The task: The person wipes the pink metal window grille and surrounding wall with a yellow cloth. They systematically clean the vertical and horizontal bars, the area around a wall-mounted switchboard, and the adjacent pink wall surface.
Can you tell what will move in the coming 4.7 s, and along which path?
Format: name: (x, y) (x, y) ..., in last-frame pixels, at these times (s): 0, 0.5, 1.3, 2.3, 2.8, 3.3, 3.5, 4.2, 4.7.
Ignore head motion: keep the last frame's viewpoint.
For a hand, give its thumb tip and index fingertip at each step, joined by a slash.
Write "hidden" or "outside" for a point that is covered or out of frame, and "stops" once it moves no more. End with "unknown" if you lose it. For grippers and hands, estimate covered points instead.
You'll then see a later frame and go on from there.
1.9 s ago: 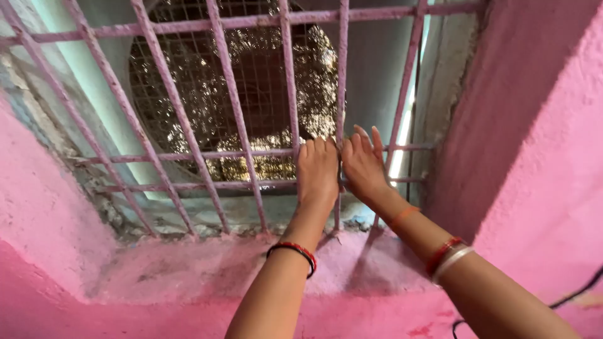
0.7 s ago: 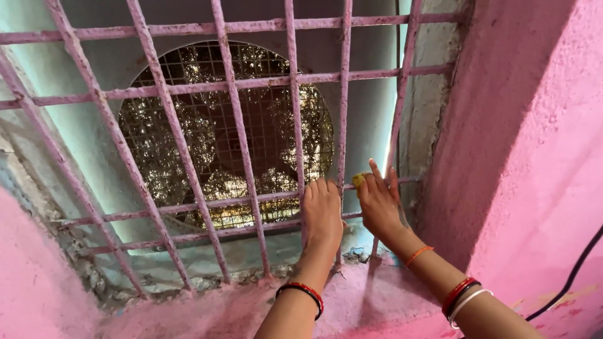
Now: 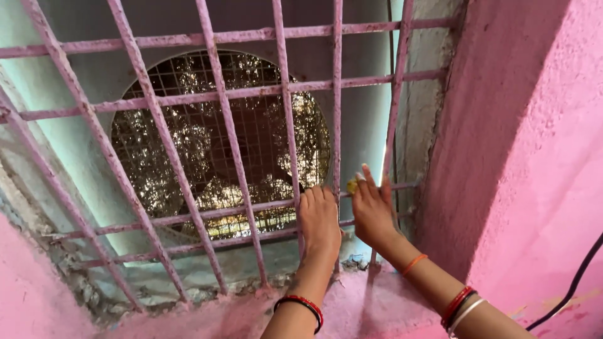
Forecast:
yellow cloth: (353, 186) (358, 185) (357, 189) (392, 113) (391, 145) (403, 96) (391, 144) (386, 145) (385, 152)
left hand: (336, 229)/(319, 197) (339, 226)/(323, 195) (334, 226)/(319, 194) (345, 228)/(322, 191) (342, 149)/(335, 152) (352, 154)/(342, 160) (351, 154)/(342, 162) (348, 151)/(341, 160) (348, 150)/(341, 159)
right hand: (366, 207)/(357, 184) (372, 197)/(363, 181) (369, 196)/(355, 184) (369, 117)/(379, 121) (370, 139)/(380, 147) (379, 96)/(393, 95) (406, 139)/(385, 133) (377, 140)/(377, 144) (370, 146)/(374, 153)

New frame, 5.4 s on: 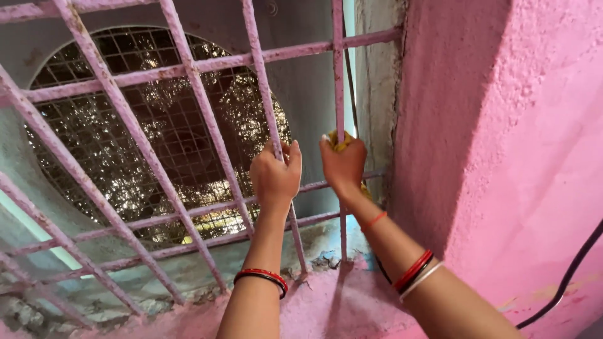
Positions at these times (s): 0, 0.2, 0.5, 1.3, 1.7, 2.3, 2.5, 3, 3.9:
yellow cloth: (339, 141) (336, 59) (340, 147) (338, 58) (338, 132) (339, 133) (338, 60) (338, 86) (345, 127)
left hand: (295, 144)/(291, 155) (295, 144)/(289, 155) (296, 143)/(290, 153) (296, 147)/(289, 156) (294, 143)/(289, 154) (294, 145)/(290, 155) (295, 144)/(289, 154) (295, 145)/(289, 155) (282, 188)/(260, 169)
right hand: (321, 135)/(328, 141) (316, 73)/(326, 85) (323, 141)/(329, 142) (318, 71)/(327, 83) (320, 127)/(326, 137) (324, 128)/(327, 136) (321, 68)/(331, 77) (317, 88)/(327, 99) (326, 125)/(339, 122)

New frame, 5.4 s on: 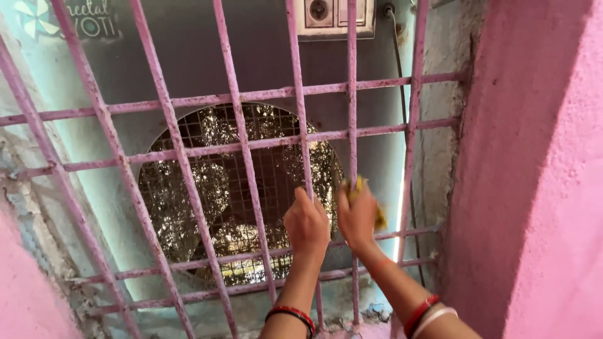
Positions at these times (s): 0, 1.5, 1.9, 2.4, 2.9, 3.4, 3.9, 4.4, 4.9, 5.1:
yellow cloth: (359, 193) (389, 104) (348, 0) outside (345, 43) outside (342, 42) outside (349, 40) (349, 41)
left hand: (315, 194)/(309, 197) (303, 43)/(280, 0) (301, 51)/(279, 16) (300, 50)/(286, 39) (296, 50)/(286, 42) (297, 52)/(288, 43) (294, 52)/(285, 44) (295, 59)/(284, 43) (296, 57)/(285, 39) (297, 55)/(284, 36)
right hand: (341, 180)/(347, 183) (334, 43)/outside (340, 13)/(357, 9) outside (339, 53)/(356, 53) outside (340, 50)/(356, 49) outside (341, 49)/(356, 51) (344, 52)/(358, 49)

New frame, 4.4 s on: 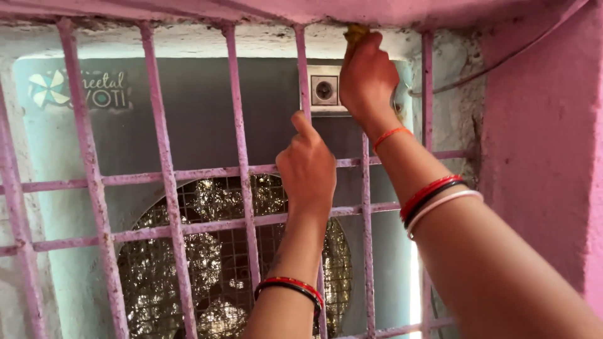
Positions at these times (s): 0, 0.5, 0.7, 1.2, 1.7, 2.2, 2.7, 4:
yellow cloth: (355, 35) (362, 121) (363, 122) (363, 104) (362, 112) (361, 122) (358, 40) (359, 89)
right hand: (354, 43)/(373, 45) (355, 129)/(369, 131) (357, 131)/(371, 130) (358, 113)/(379, 106) unknown

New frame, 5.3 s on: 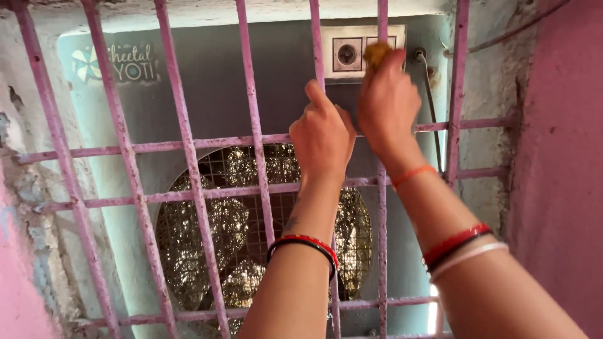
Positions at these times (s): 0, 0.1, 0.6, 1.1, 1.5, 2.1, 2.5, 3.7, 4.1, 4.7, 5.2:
yellow cloth: (377, 54) (376, 82) (376, 82) (377, 74) (378, 67) (380, 3) (371, 44) (368, 75) (368, 101) (366, 67) (365, 97)
right hand: (371, 67)/(394, 59) (371, 94)/(392, 86) (372, 92)/(394, 81) (385, 11)/(392, 10) (375, 79)/(388, 64) (387, 16)/(398, 11) (377, 37)/(388, 40) (369, 89)/(391, 76) (365, 112)/(386, 104) (373, 34)/(375, 39) (362, 108)/(384, 99)

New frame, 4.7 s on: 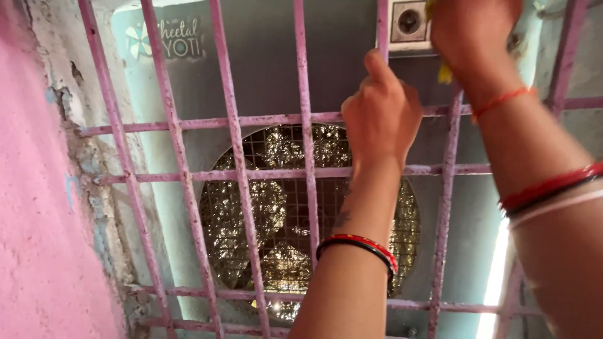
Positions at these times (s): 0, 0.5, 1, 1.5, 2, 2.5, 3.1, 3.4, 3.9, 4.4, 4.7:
yellow cloth: (437, 38) (437, 72) outside (446, 13) (440, 64) outside (440, 9) (432, 78) (433, 67) (434, 70) (435, 72)
left hand: (393, 80)/(377, 65) (395, 84)/(371, 63) (393, 82)/(374, 64) (395, 85)/(371, 63) (392, 84)/(369, 64) (391, 82)/(372, 65) (392, 82)/(376, 70) (390, 82)/(373, 67) (391, 84)/(367, 59) (380, 83)/(367, 60) (379, 83)/(365, 60)
right hand: outside/(453, 1) (432, 85)/(460, 74) outside (441, 31)/(477, 12) (439, 80)/(469, 61) outside (453, 23)/(453, 15) (440, 7)/(441, 16) (427, 91)/(460, 68) unknown

